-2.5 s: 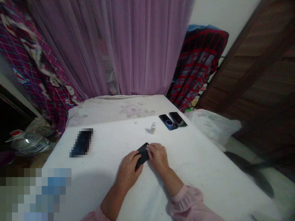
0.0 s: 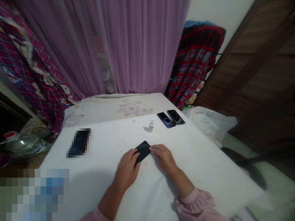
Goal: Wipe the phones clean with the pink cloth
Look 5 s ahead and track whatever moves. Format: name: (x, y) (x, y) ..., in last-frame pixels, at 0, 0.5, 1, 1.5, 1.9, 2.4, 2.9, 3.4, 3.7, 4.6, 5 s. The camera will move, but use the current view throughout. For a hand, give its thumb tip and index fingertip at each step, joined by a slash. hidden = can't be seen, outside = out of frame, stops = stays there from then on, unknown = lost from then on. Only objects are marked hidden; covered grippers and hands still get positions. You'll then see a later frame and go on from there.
black smartphone: (142, 152) (142, 152) (141, 152) (140, 153) (138, 154) (137, 155) (137, 154) (137, 154) (135, 156) stops
small pink cloth: (151, 149) (145, 154) (152, 149) (143, 141) (150, 156) (144, 156) (143, 150) (143, 143) (147, 146) (146, 147) (142, 144)
left hand: (137, 162)/(140, 154) (137, 162)/(140, 154) (137, 162)/(140, 154) (137, 162)/(140, 154) (128, 158)/(135, 151) (141, 165)/(132, 149) (140, 165)/(133, 148) (139, 165)/(133, 148) (127, 170)/(132, 151) (133, 162)/(129, 149) (133, 163)/(129, 150)
right hand: (154, 151)/(148, 150) (147, 156)/(142, 156) (153, 149)/(149, 148) (145, 141)/(141, 141) (150, 156)/(147, 156) (145, 158)/(141, 158) (143, 151)/(139, 150) (142, 145)/(139, 143) (146, 147)/(142, 147) (146, 149)/(142, 148) (141, 144)/(138, 144)

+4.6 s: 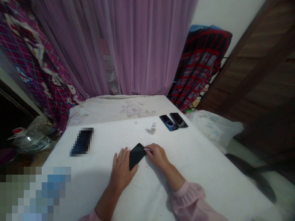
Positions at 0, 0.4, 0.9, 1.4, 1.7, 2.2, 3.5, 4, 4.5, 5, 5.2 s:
black smartphone: (136, 156) (136, 156) (137, 157) (136, 159) (135, 158) (136, 160) (140, 146) stops
small pink cloth: (147, 149) (144, 146) (148, 150) (148, 154) (141, 156) (148, 156) (145, 146) (149, 144) (148, 145) (144, 147) (148, 146)
left hand: (134, 163)/(130, 151) (134, 164)/(131, 151) (135, 165)/(132, 150) (132, 168)/(127, 153) (132, 168)/(127, 153) (133, 169)/(129, 153) (136, 154)/(133, 142) stops
right hand: (147, 151)/(144, 150) (143, 146)/(140, 146) (148, 150)/(144, 150) (149, 154)/(145, 154) (144, 158)/(138, 157) (149, 156)/(145, 156) (147, 147)/(143, 146) (151, 144)/(147, 143) (150, 145)/(146, 145) (145, 148)/(141, 146) (150, 145)/(146, 144)

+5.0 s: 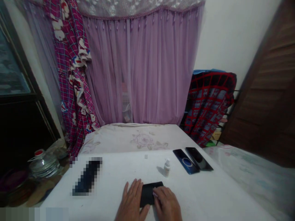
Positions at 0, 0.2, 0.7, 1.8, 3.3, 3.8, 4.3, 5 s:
black smartphone: (150, 193) (150, 194) (149, 195) (149, 200) (150, 200) (150, 200) (152, 197) (152, 197)
small pink cloth: (155, 193) (160, 192) (154, 194) (153, 198) (157, 188) (152, 190) (168, 186) (168, 194)
left hand: (144, 203)/(143, 183) (143, 203)/(143, 183) (143, 206)/(143, 183) (145, 211)/(145, 189) (147, 212)/(146, 192) (147, 211)/(146, 191) (145, 208)/(143, 191) (149, 208)/(146, 187)
right hand: (157, 195)/(152, 191) (163, 192)/(158, 189) (158, 196)/(151, 191) (155, 197)/(151, 195) (160, 188)/(156, 188) (155, 190)/(150, 189) (168, 186)/(165, 185) (167, 195)/(165, 193)

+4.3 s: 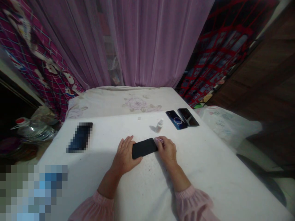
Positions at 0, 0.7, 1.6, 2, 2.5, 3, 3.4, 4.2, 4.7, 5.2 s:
small pink cloth: (159, 140) (157, 145) (163, 145) (153, 145) (152, 144) (155, 146) (146, 150) (155, 147) (154, 151) (146, 153)
right hand: (158, 140)/(156, 139) (157, 146)/(155, 145) (162, 145)/(160, 145) (154, 147)/(150, 146) (155, 146)/(151, 143) (157, 148)/(153, 145) (149, 152)/(145, 150) (156, 149)/(152, 147) (156, 153)/(152, 153) (150, 156)/(145, 156)

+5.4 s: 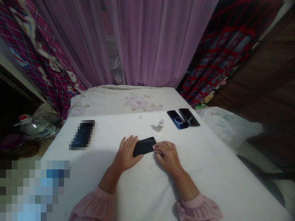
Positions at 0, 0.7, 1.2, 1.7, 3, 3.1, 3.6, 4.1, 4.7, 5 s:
small pink cloth: (155, 149) (155, 149) (154, 150) (151, 151) (157, 148) (158, 147) (156, 147) (154, 146) (156, 143) (155, 140)
right hand: (158, 152)/(154, 151) (157, 152)/(153, 152) (156, 152)/(152, 153) (154, 153)/(149, 153) (160, 151)/(156, 151) (161, 151)/(157, 150) (156, 149)/(151, 146) (157, 149)/(151, 146) (159, 147)/(153, 142) (156, 141)/(152, 140)

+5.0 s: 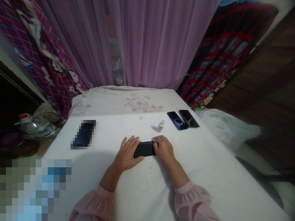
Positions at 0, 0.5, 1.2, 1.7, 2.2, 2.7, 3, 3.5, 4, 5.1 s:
black smartphone: (145, 149) (141, 149) (143, 149) (145, 148) (145, 149) (145, 148) (145, 147) (143, 148) (142, 148) (138, 150)
small pink cloth: (155, 141) (143, 141) (148, 141) (154, 140) (157, 144) (156, 141) (159, 148) (155, 143) (148, 144) (140, 143)
right hand: (157, 141)/(152, 140) (145, 144)/(142, 142) (150, 143)/(146, 141) (155, 142)/(152, 140) (158, 146)/(156, 143) (156, 143)/(154, 140) (160, 149)/(157, 147) (156, 143)/(153, 140) (149, 146)/(145, 142) (141, 148)/(137, 141)

